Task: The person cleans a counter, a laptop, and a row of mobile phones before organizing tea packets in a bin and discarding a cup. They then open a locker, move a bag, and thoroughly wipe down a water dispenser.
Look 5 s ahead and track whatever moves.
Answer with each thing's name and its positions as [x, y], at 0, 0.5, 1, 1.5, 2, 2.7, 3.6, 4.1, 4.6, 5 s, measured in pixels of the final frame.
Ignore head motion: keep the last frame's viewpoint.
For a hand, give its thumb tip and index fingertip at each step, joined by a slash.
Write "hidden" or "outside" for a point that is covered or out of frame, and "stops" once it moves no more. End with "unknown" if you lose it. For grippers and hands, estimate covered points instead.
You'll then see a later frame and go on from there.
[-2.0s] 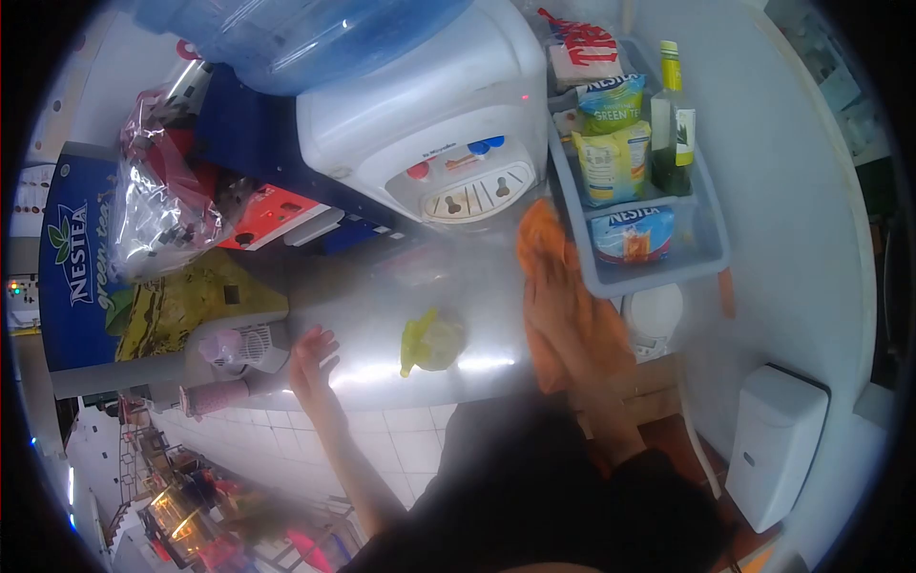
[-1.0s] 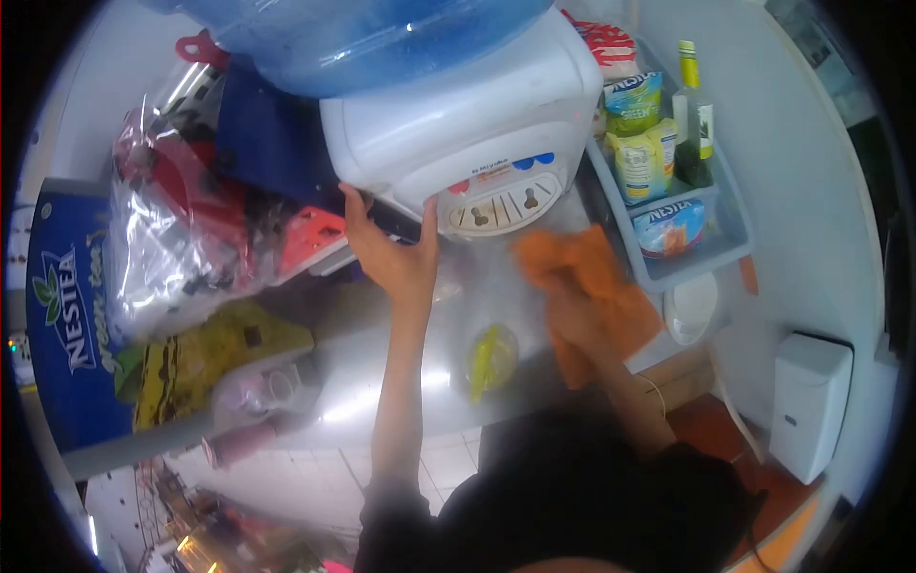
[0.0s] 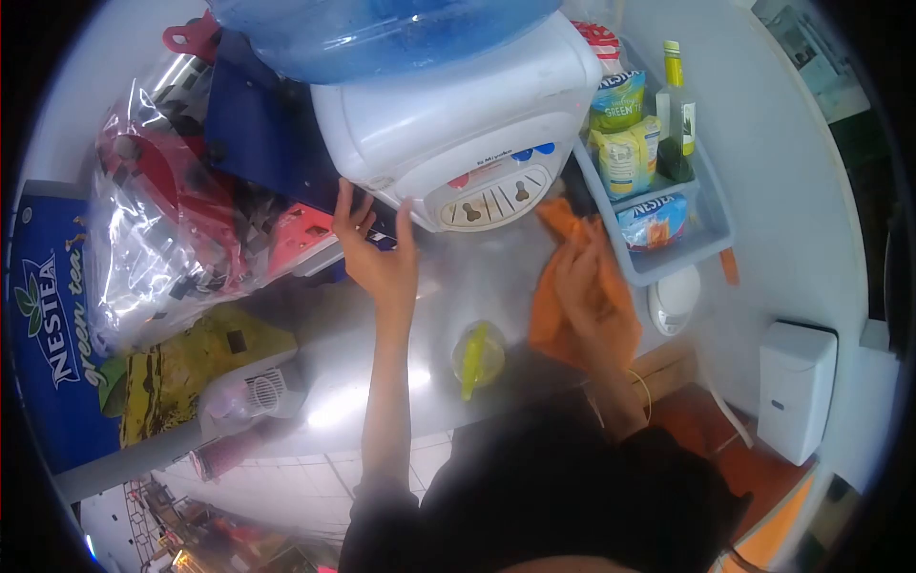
orange cleaning cloth: [584, 289] [545, 248] [573, 279] [596, 299] [562, 251] [552, 253] [545, 254] [544, 252] [536, 279] [564, 312]
white slotted drip tray: [494, 202] [494, 202] [494, 202] [494, 202] [494, 202] [494, 202] [460, 218] [462, 218] [452, 254] [373, 334]
left hand: [406, 209]/[343, 191] [429, 210]/[391, 212] [539, 188]/[548, 154] [526, 178]/[552, 149] [428, 183]/[449, 144] [450, 245]/[427, 231] [457, 234]/[445, 231] [462, 228]/[465, 234] [442, 259]/[452, 252] [352, 364]/[359, 348]
right hand: [558, 242]/[571, 219] [493, 230]/[483, 204] [580, 262]/[584, 239] [601, 277]/[610, 258] [499, 227]/[496, 198] [503, 219]/[490, 193] [501, 237]/[493, 212] [494, 232]/[472, 195] [505, 281]/[487, 256] [562, 287]/[569, 266]

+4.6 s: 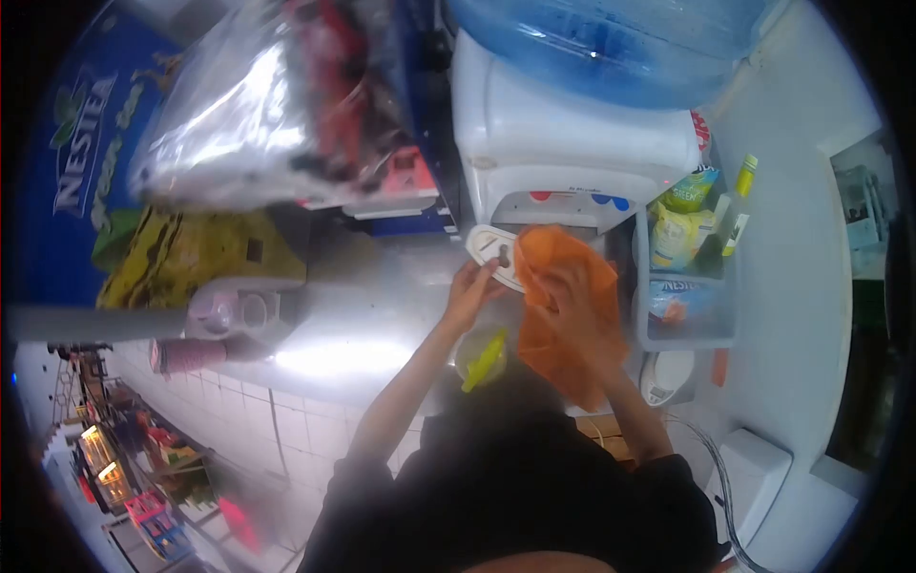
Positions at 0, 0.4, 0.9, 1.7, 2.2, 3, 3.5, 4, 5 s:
orange cleaning cloth: [570, 308] [581, 346] [582, 353] [590, 331] [589, 282] [600, 375] [604, 377] [579, 288] [508, 265]
white slotted drip tray: [504, 256] [397, 295] [337, 335] [387, 345] stops
white water dispenser with blue jug: [580, 129] [580, 129] [580, 129] [587, 130] [603, 109] [597, 135] [638, 155] [600, 117] [593, 107]
left hand: [493, 257]/[499, 254] [365, 318]/[373, 306] [315, 363]/[312, 344] [571, 162]/[582, 174] [581, 129]/[596, 154] [569, 165]/[593, 187] [562, 184]/[606, 127] [540, 176]/[589, 99] [545, 162]/[587, 76]
right hand: [540, 299]/[539, 271] [586, 324]/[602, 308] [570, 342]/[584, 317] [581, 309]/[595, 292] [580, 252]/[601, 235] [596, 382]/[621, 366] [584, 380]/[623, 361] [556, 285]/[580, 257] [499, 275]/[498, 248]

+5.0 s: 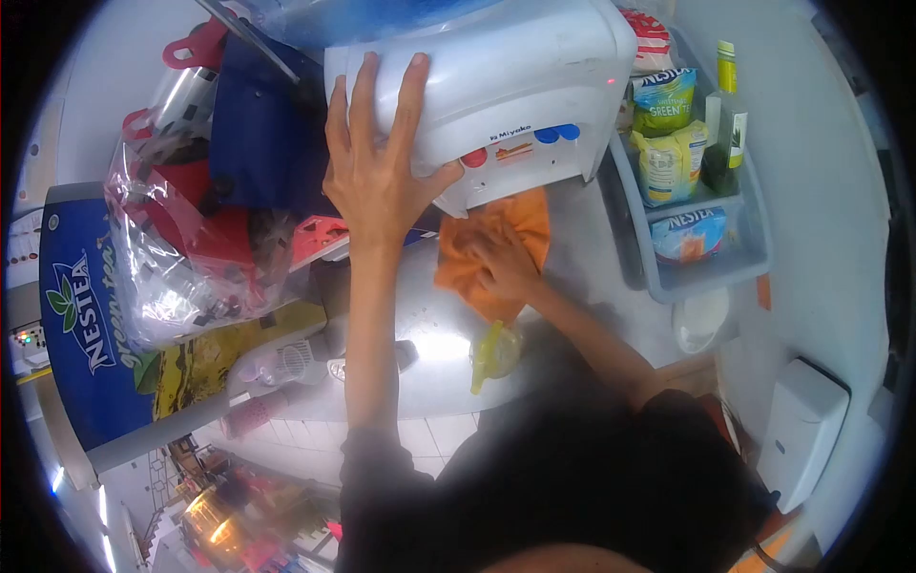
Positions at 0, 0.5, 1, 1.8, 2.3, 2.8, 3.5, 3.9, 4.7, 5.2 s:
orange cleaning cloth: [494, 252] [526, 262] [588, 264] [535, 281] [567, 322] [600, 373] [565, 391] [535, 398] [489, 368] [483, 325]
yellow spray bottle: [495, 354] [495, 354] [495, 354] [442, 392] [352, 390] [496, 308] [599, 285] [627, 291] stops
white water dispenser with blue jug: [479, 74] [484, 79] [482, 115] [485, 105] stops
left hand: [450, 162]/[426, 59] [454, 167]/[427, 69] [458, 194]/[438, 110] [442, 384]/[442, 372] [341, 382]/[345, 368] [504, 272]/[508, 251] [634, 237]/[608, 204] [664, 264]/[633, 215] [391, 360]/[371, 327] [383, 380]/[361, 348]
right hand: [489, 265]/[478, 239] [520, 281]/[505, 262] [583, 269]/[586, 239] [513, 279]/[521, 252] [547, 321]/[564, 298] [581, 375]/[596, 361] [527, 403]/[526, 386] [510, 406]/[511, 388] [467, 370]/[473, 346] [457, 333]/[464, 299]

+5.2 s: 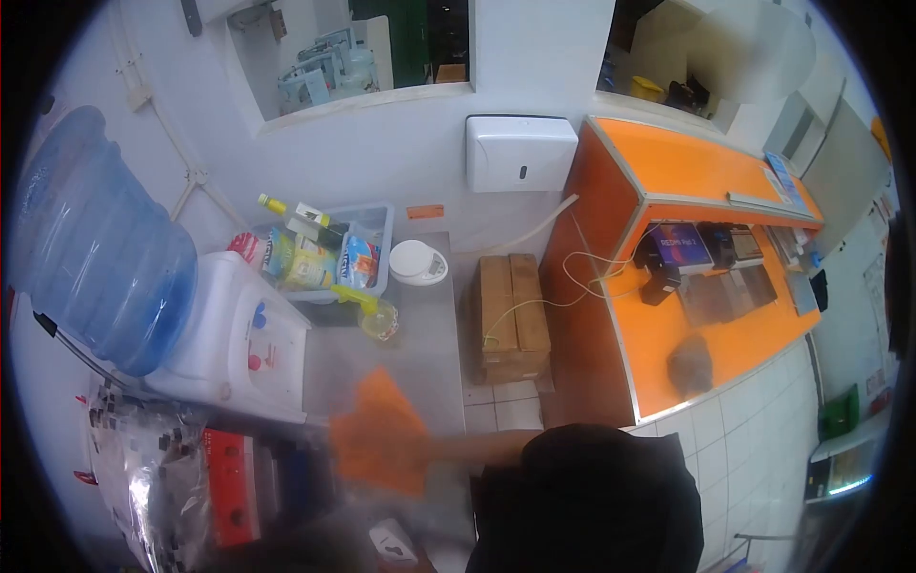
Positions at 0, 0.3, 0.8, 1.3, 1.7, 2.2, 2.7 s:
orange cleaning cloth: [379, 434] [413, 464] [382, 491] [341, 463] [364, 539] [343, 550] [289, 545]
white slotted drip tray: [392, 544] [392, 544] outside outside outside outside outside
left hand: [419, 543]/[377, 548] [429, 559]/[386, 572] outside outside outside outside outside
right hand: [380, 457]/[353, 441] [434, 486]/[402, 488] [398, 498]/[371, 505] [334, 475]/[319, 464] [378, 548]/[361, 555] [334, 553]/[316, 554] [271, 547]/[257, 537]

